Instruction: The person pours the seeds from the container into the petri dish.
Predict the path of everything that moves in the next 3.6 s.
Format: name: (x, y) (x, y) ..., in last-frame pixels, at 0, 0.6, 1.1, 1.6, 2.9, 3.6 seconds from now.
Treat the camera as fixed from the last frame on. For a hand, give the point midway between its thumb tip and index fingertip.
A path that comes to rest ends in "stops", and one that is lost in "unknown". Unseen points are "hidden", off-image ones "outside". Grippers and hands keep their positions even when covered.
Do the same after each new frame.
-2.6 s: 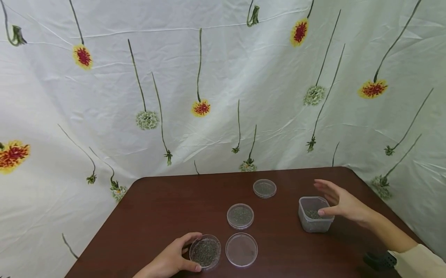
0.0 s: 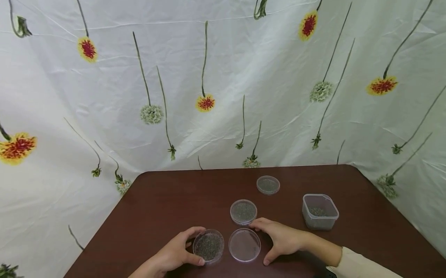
clear petri dish lid: (245, 245) (241, 246) (240, 245) (233, 237) (215, 239) hidden
right hand: (245, 242) (235, 245) (234, 241) (226, 229) (205, 236) unknown

